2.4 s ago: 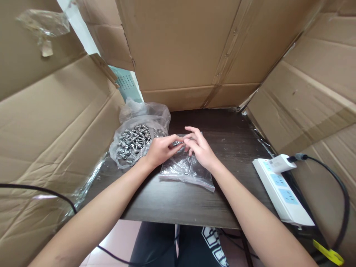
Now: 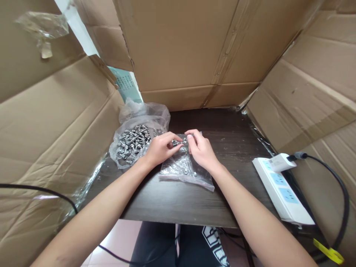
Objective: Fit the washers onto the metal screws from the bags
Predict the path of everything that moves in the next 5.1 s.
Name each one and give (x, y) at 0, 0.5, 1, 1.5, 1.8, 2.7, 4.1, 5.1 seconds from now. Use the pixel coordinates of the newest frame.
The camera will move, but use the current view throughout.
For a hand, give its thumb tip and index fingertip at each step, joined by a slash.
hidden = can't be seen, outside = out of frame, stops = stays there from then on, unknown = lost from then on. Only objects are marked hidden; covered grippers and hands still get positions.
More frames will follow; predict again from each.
left hand: (181, 145)/(180, 142) (181, 146)/(181, 144) (182, 146)/(182, 143) (182, 146)/(181, 143) (182, 146)/(182, 144) (181, 146)/(182, 143) (181, 145)/(181, 127) (182, 145)/(183, 127)

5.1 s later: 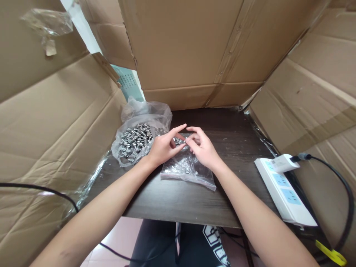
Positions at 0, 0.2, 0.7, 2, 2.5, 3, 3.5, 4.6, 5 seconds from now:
left hand: (184, 144)/(185, 126) (183, 144)/(186, 126) (183, 144)/(186, 128) (183, 144)/(185, 128) (184, 143)/(185, 128) (184, 144)/(185, 128) (184, 144)/(185, 128) (184, 146)/(187, 131) (184, 145)/(184, 139)
right hand: (186, 140)/(186, 131) (185, 141)/(184, 131) (185, 141)/(184, 134) (185, 138)/(183, 135) (185, 137)/(184, 134) (187, 136)/(185, 133) (184, 142)/(187, 128) (187, 137)/(183, 137) (188, 138)/(183, 139)

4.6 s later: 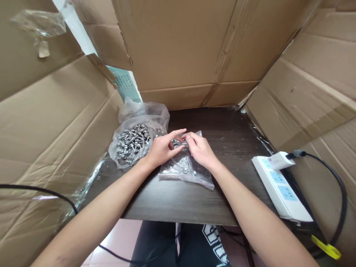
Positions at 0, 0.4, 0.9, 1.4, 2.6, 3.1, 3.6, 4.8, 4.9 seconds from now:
left hand: (181, 146)/(185, 131) (181, 145)/(182, 139) (180, 145)/(182, 140) (181, 146)/(183, 143) (179, 144)/(180, 142) (181, 146)/(181, 143) (180, 145)/(182, 142) stops
right hand: (184, 137)/(181, 137) (185, 138)/(181, 139) (185, 141)/(181, 135) (185, 137)/(179, 138) (186, 142)/(184, 128) (185, 141)/(178, 135) (184, 140)/(179, 136) (185, 136)/(183, 134) (183, 139)/(182, 132)

